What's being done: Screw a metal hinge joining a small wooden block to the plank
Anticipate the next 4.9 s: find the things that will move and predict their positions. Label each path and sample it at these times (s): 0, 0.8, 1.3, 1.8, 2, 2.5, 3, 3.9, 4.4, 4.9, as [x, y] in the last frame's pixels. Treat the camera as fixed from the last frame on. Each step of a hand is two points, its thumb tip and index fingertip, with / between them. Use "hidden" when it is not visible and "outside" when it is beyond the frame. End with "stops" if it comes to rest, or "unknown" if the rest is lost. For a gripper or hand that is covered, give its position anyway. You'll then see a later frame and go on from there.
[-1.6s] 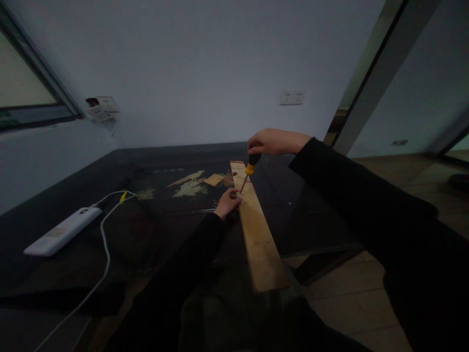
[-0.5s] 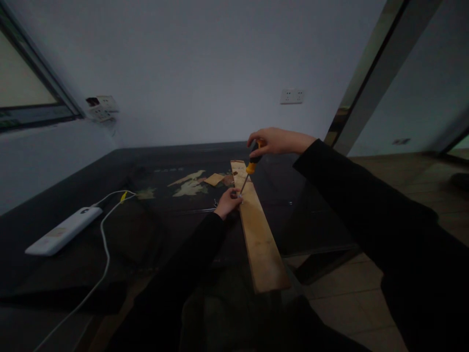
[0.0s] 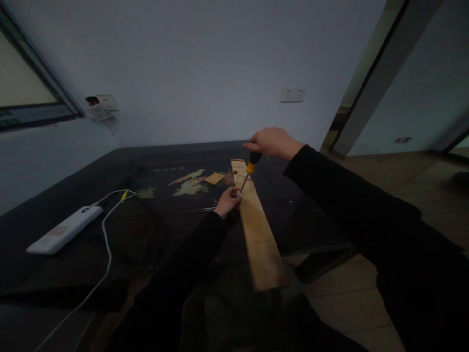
right hand: [245, 147]/[254, 150] [245, 148]/[255, 148] [252, 155]/[251, 154] [252, 157]/[252, 151] [254, 156]/[251, 152] [247, 154]/[254, 152] [245, 152]/[253, 154] [247, 149]/[257, 151] [255, 158]/[253, 157] [256, 154]/[263, 156]

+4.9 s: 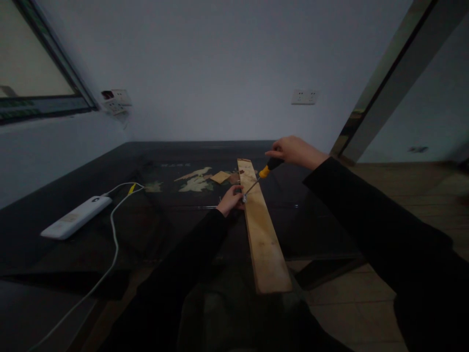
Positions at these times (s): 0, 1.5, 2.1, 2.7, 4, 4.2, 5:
yellow and black screwdriver: [264, 172] [255, 171] [256, 171] [256, 169] [282, 182] stops
left hand: [244, 195]/[244, 188] [249, 197]/[245, 189] [246, 195]/[239, 187] [247, 196]/[240, 187] [249, 197]/[242, 188] [236, 190]/[235, 184] [219, 206]/[221, 202]
right hand: [266, 154]/[272, 157] [255, 160]/[251, 154] [255, 160]/[253, 152] [256, 159]/[254, 148] [296, 178]/[298, 180] stops

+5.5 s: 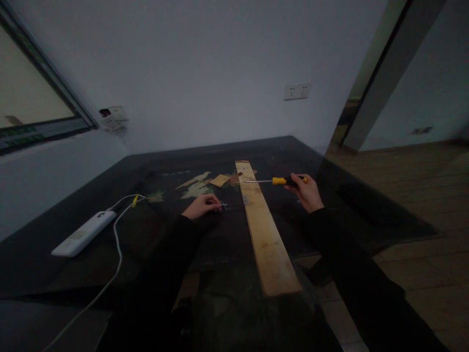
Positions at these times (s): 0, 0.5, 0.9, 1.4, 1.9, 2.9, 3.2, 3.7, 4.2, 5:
yellow and black screwdriver: [278, 181] [281, 180] [283, 179] [282, 180] [284, 181] [279, 181] [263, 173] [254, 173] stops
small metal screw: [222, 205] [240, 191] [246, 192] [250, 198] [250, 199] [250, 200] [249, 199] [247, 200] stops
left hand: [222, 206]/[219, 207] [238, 189]/[236, 188] [245, 191]/[244, 189] [250, 199]/[251, 198] [252, 202]/[252, 198] [251, 202]/[251, 197] [251, 202]/[249, 197] [250, 202]/[249, 197] [242, 198]/[239, 194] [247, 201]/[241, 196]
right hand: [292, 175]/[295, 177] [294, 173]/[298, 176] [296, 172]/[300, 175] [295, 173]/[299, 176] [300, 171]/[302, 172] [291, 169]/[297, 166] [269, 163]/[271, 151] [260, 146]/[261, 140] [258, 162]/[249, 156] [250, 155]/[258, 154]

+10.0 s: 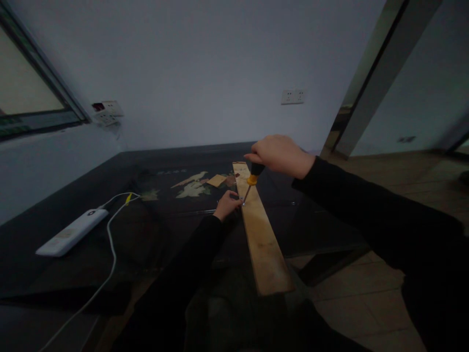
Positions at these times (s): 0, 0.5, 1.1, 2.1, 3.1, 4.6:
right hand: [245, 157]/[256, 158] [257, 164]/[251, 161] [254, 165]/[254, 158] [255, 169]/[247, 162] [244, 160]/[254, 158] [260, 172]/[253, 166]

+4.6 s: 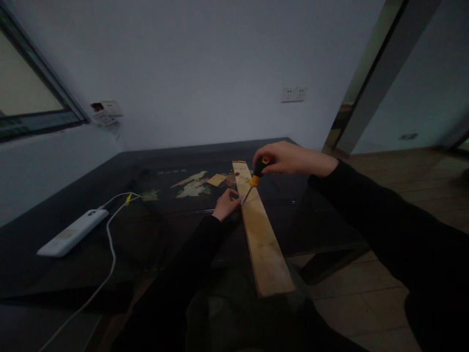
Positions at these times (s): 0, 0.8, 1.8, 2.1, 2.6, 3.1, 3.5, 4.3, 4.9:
right hand: [260, 172]/[253, 165] [261, 178]/[252, 163] [261, 166]/[263, 158] [262, 167]/[265, 160] [259, 165]/[265, 160] [257, 163]/[253, 156] [251, 161]/[256, 157] [250, 161]/[249, 154] [247, 149]/[256, 152]

